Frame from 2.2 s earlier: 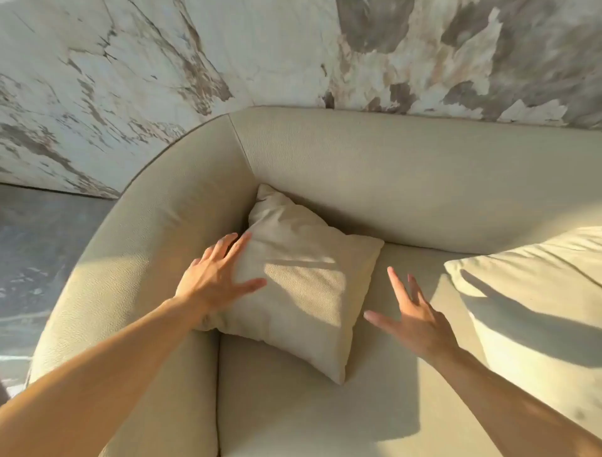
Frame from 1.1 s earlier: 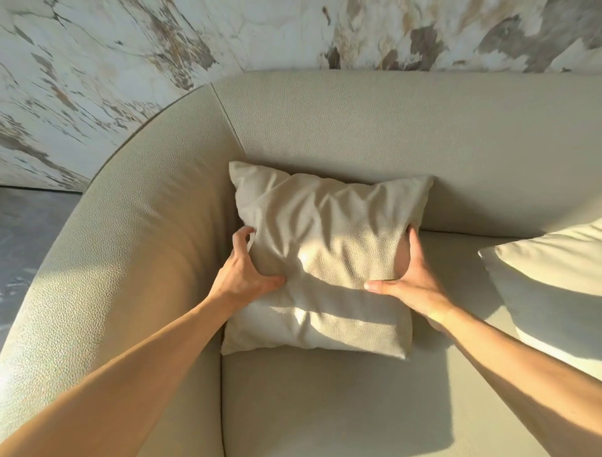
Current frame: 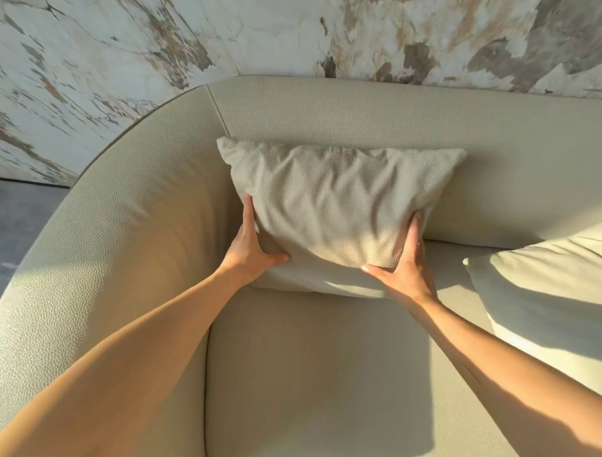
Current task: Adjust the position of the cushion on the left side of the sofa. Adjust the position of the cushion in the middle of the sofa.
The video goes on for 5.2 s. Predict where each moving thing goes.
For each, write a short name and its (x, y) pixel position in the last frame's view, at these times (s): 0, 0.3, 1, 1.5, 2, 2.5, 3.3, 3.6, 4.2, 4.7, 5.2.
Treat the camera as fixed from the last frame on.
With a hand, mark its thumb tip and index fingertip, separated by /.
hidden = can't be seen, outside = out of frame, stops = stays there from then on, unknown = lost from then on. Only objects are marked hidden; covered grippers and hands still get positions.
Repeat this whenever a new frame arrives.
cream leather cushion: (550, 302) (550, 302) (550, 302) (550, 302) (550, 302) (550, 302) (567, 322) (597, 274) outside outside outside
left hand: (286, 258)/(244, 195) (279, 255)/(240, 194) (380, 308)/(321, 130) outside outside outside/(590, 275) (592, 336)/(512, 277) outside/(570, 231) outside/(579, 196) outside outside
right hand: (364, 267)/(419, 215) (369, 266)/(419, 211) (589, 343)/outside outside outside outside outside outside outside outside outside

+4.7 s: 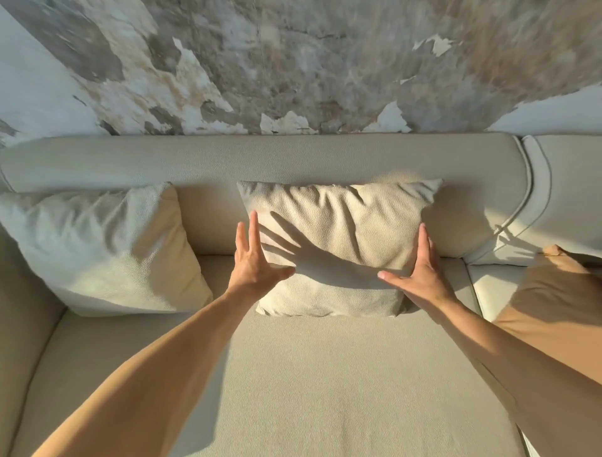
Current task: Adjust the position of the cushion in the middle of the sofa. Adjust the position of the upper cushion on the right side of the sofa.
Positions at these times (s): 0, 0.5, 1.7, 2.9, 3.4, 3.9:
left hand: (294, 270)/(251, 212) (344, 313)/(264, 193) unknown
right hand: (376, 276)/(422, 225) (476, 340)/(501, 233) unknown

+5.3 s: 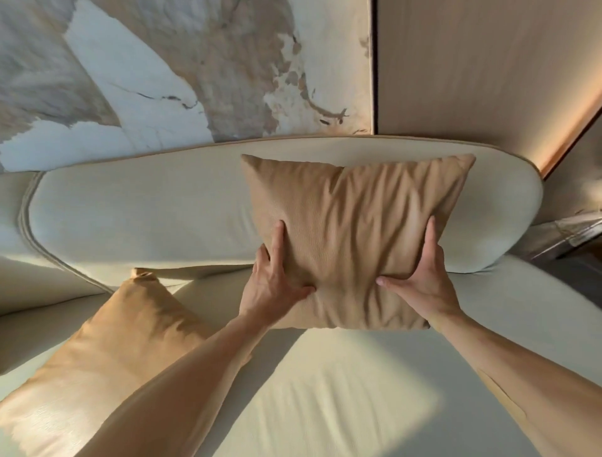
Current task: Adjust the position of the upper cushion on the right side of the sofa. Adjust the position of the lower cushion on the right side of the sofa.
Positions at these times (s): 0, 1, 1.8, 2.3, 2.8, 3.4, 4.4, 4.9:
brown leather cushion: (356, 243) (349, 263) stops
orange-tan leather cushion: (113, 363) (113, 363) (113, 363) (113, 363) (107, 395) (66, 306) (91, 300) (81, 293)
left hand: (316, 292)/(277, 221) (316, 307)/(291, 244) (49, 410)/outside (57, 410)/outside (58, 400)/(10, 381) (13, 337)/outside (19, 326)/outside outside
right hand: (377, 279)/(433, 216) (371, 288)/(398, 234) (155, 349)/(171, 288) (131, 351)/(158, 298) (131, 361)/(177, 300) (95, 323)/(155, 259) (111, 300)/(156, 253) (112, 311)/(151, 249)

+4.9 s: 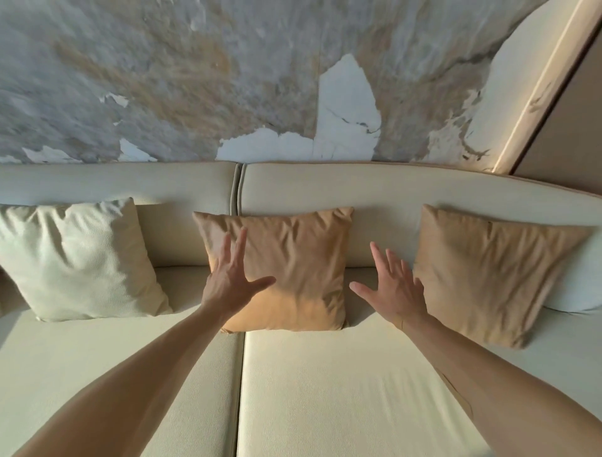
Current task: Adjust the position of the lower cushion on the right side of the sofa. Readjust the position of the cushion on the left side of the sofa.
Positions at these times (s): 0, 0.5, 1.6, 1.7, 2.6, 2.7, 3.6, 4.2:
left hand: (277, 280)/(245, 225) (309, 304)/(247, 233) unknown
right hand: (354, 282)/(378, 243) (405, 302)/(415, 233) unknown

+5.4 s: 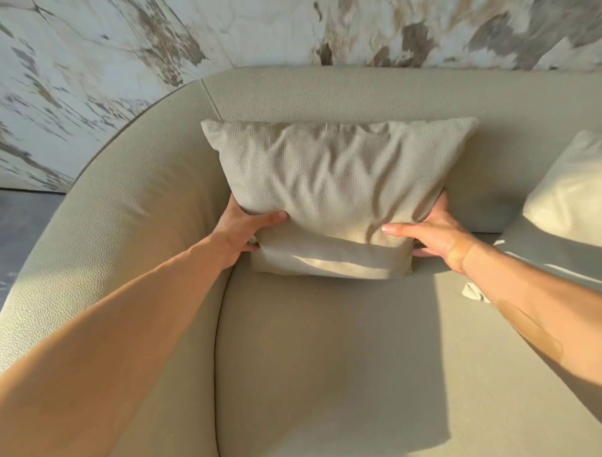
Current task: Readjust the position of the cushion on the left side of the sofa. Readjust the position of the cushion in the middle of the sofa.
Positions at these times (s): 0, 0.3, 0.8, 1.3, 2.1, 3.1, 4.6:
beige leather cushion: (334, 196) (333, 202) (332, 200) (319, 207) stops
cream leather cushion: (560, 221) (560, 221) (560, 221) (560, 221) (560, 221) (560, 221) outside
left hand: (287, 215)/(257, 184) (292, 225)/(258, 193) (284, 215)/(246, 190) (279, 218)/(218, 167) outside/(584, 154) outside outside
right hand: (382, 228)/(419, 186) (377, 236)/(419, 195) (382, 229)/(435, 182) (402, 245)/(458, 180) outside outside outside

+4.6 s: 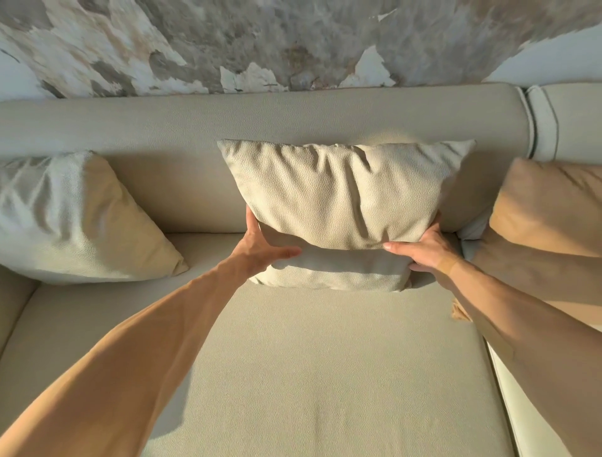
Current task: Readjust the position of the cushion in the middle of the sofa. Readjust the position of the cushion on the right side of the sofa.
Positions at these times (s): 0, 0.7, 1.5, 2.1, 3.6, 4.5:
cream leather cushion: (343, 215) (342, 214) (333, 223) stops
left hand: (304, 253)/(258, 201) (303, 244)/(251, 197) (263, 281)/(212, 189) (212, 403)/(134, 147) unknown
right hand: (383, 247)/(418, 228) (388, 243)/(431, 220) (388, 298)/(441, 214) (532, 441)/outside unknown

